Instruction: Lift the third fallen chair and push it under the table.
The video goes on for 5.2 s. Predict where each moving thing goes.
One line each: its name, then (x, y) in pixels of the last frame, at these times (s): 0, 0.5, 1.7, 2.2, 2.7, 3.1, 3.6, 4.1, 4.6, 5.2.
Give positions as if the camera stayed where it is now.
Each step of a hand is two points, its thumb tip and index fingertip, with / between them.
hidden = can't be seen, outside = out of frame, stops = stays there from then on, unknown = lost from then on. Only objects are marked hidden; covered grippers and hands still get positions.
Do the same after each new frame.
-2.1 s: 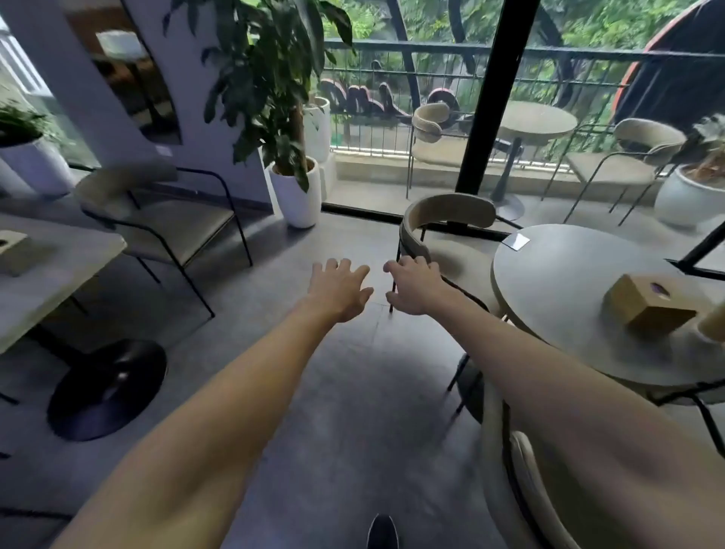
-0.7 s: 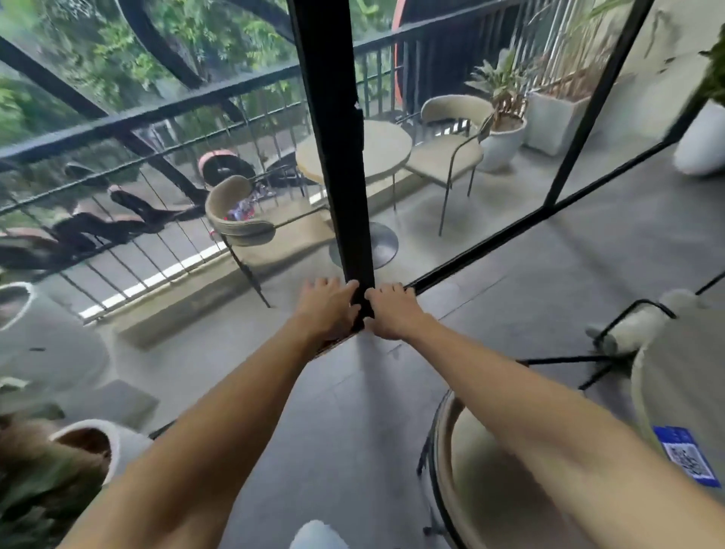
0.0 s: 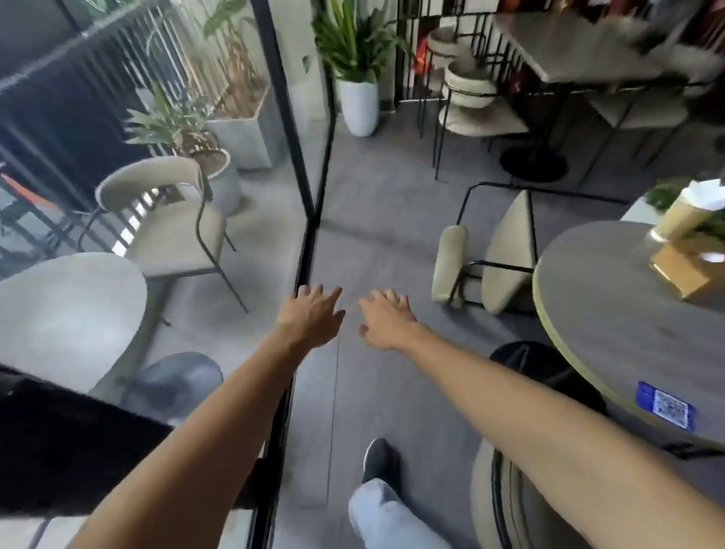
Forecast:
beige padded chair with black metal frame: (501, 258) (501, 258) (501, 258) (518, 278) (515, 292) (516, 290) (517, 290) (518, 290) (509, 277) (500, 236)
left hand: (345, 312)/(339, 289) (406, 190)/(408, 178) (449, 200)/(461, 206) (442, 255)/(455, 259) (442, 271)/(453, 276) (444, 275)/(454, 278) (443, 278)/(455, 277) (446, 275)/(456, 279) (436, 255)/(441, 264) (421, 210)/(437, 221)
right hand: (362, 326)/(364, 306) (414, 207)/(421, 199) (458, 211)/(470, 213) (447, 266)/(456, 268) (436, 285)/(451, 280) (438, 285)/(452, 280) (439, 286)/(454, 281) (440, 285)/(454, 280) (429, 267)/(444, 263) (411, 224)/(436, 223)

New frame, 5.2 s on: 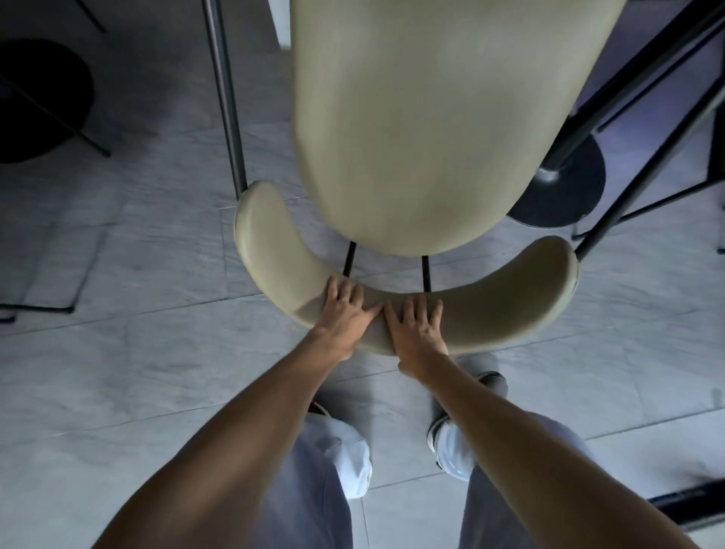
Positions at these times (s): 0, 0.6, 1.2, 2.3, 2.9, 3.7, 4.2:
beige padded chair with black metal frame: (425, 158) (419, 142) (493, 162) (441, 271) (478, 224) (460, 216) (425, 174)
left hand: (345, 341)/(382, 296) (337, 350)/(383, 304) (345, 349)/(368, 334) (297, 533)/(364, 474) (353, 347)/(387, 334) (374, 344)/(389, 315) (315, 283)/(331, 266)
right hand: (400, 363)/(391, 299) (405, 378)/(392, 307) (387, 420)/(381, 344) (427, 528)/(396, 448) (450, 397)/(431, 352) (434, 362)/(443, 345) (367, 313)/(378, 306)

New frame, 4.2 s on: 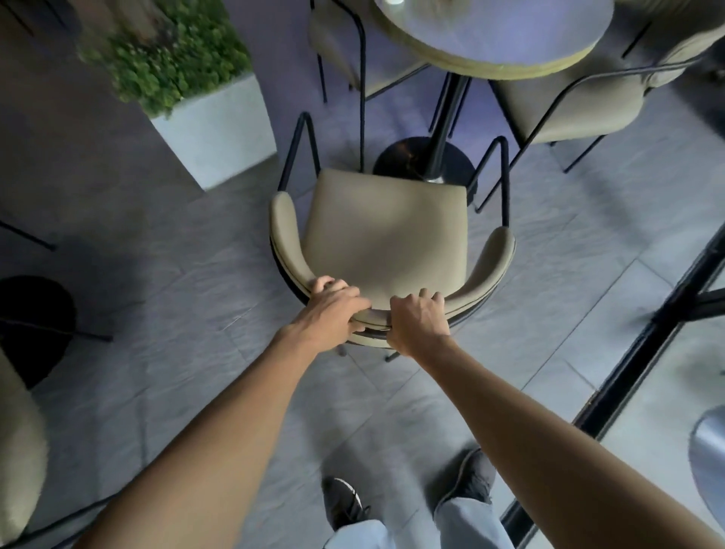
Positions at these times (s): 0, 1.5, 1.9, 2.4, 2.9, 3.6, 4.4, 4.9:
beige padded chair with black metal frame: (385, 243) (401, 209) (409, 199) (414, 193) (419, 196) (421, 196) (421, 194) (409, 207)
left hand: (364, 321)/(366, 309) (346, 235)/(339, 217) (359, 217)/(351, 200) (371, 212)/(361, 192) (383, 214)/(373, 197) (396, 221)/(386, 202) (383, 221)/(388, 203) (436, 128)/(435, 92)
right hand: (397, 320)/(399, 314) (379, 235)/(384, 232) (390, 218)/(387, 220) (403, 208)/(398, 210) (416, 218)/(410, 222) (426, 220)/(416, 220) (421, 221)/(418, 221) (441, 170)/(463, 138)

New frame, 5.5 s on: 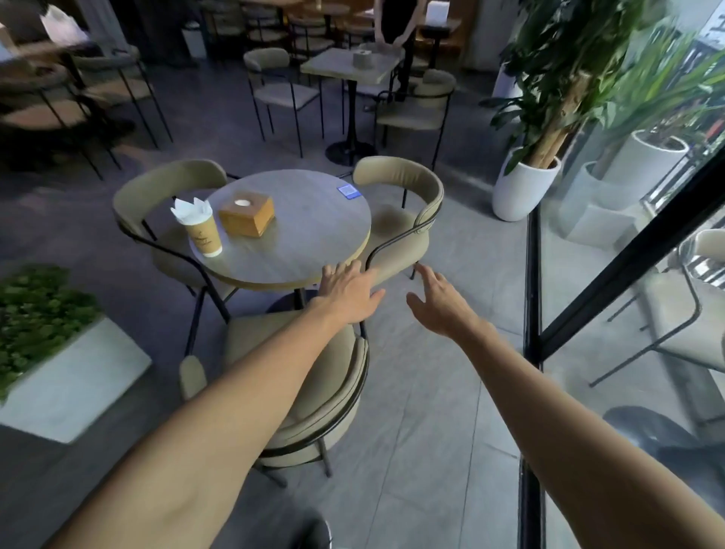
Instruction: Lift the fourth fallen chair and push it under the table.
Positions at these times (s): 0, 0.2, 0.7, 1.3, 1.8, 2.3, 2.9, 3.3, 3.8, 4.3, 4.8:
beige padded chair with black metal frame: (394, 226) (394, 226) (394, 226) (394, 226) (394, 226) (385, 224) (382, 230) (383, 229) (376, 231) (370, 236) (368, 240)
left hand: (382, 290)/(372, 275) (407, 257)/(399, 245) (472, 181)/(465, 170) (464, 149)/(450, 151) (440, 145)/(427, 152) (438, 177)/(428, 193) (437, 182)/(434, 190) (439, 179)/(433, 186) (430, 178)/(425, 184) (427, 176)/(419, 182) (426, 178)/(418, 182)
right hand: (408, 293)/(418, 264) (428, 261)/(432, 238) (481, 193)/(481, 176) (479, 157)/(467, 149) (444, 143)/(430, 142) (432, 165)/(425, 170) (427, 178)/(422, 179) (427, 176)/(424, 178) (418, 172)/(418, 176) (414, 174)/(412, 179) (412, 174)/(411, 178)

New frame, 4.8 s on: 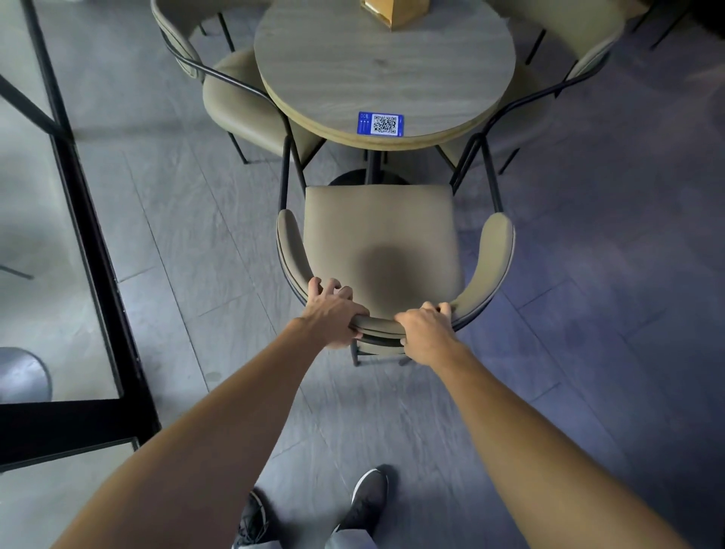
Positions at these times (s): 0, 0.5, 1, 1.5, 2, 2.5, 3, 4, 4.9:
beige padded chair with black metal frame: (383, 258) (385, 256) (384, 253) (544, 99) stops
beige padded chair with black metal frame: (532, 88) (532, 88) (532, 88) (532, 88) (532, 88) (532, 88) (532, 88) (532, 88) (511, 71)
left hand: (362, 330)/(370, 317) (357, 328)/(370, 314) (373, 331)/(369, 303) (435, 309)/(439, 246) (709, 198)/(712, 131) outside outside outside (606, 6)/(589, 14)
right hand: (407, 332)/(400, 326) (406, 332)/(399, 324) (397, 334)/(398, 320) (423, 315)/(436, 274) (698, 211)/(708, 159) outside outside outside outside

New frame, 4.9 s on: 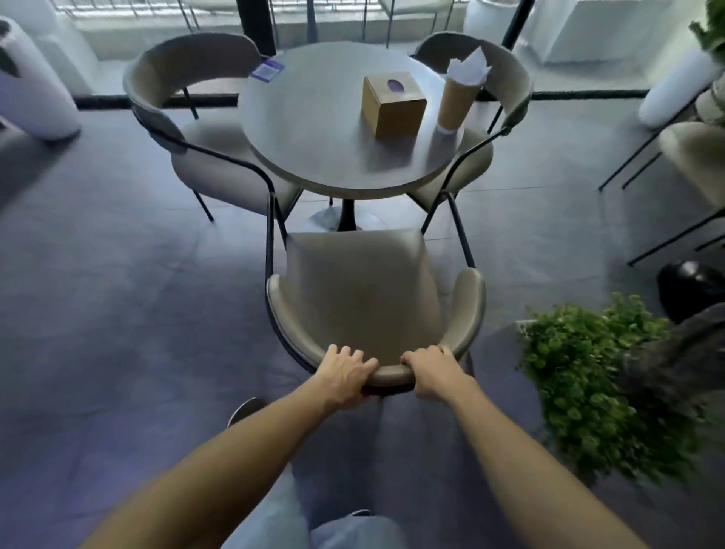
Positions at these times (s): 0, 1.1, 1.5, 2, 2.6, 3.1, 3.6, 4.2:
beige padded chair with black metal frame: (368, 306) (380, 298) stops
left hand: (367, 392)/(367, 365) (384, 361)/(371, 350) (390, 362)/(376, 355) (394, 367)/(381, 355) (392, 370)/(379, 360) (392, 370)/(378, 360) (391, 376)/(380, 365) (393, 378)/(383, 363)
right hand: (418, 381)/(404, 366) (443, 358)/(418, 346) (449, 358)/(422, 350) (450, 360)/(425, 350) (447, 362)/(426, 354) (448, 365)/(426, 355) (447, 365)/(426, 357) (449, 367)/(432, 365)

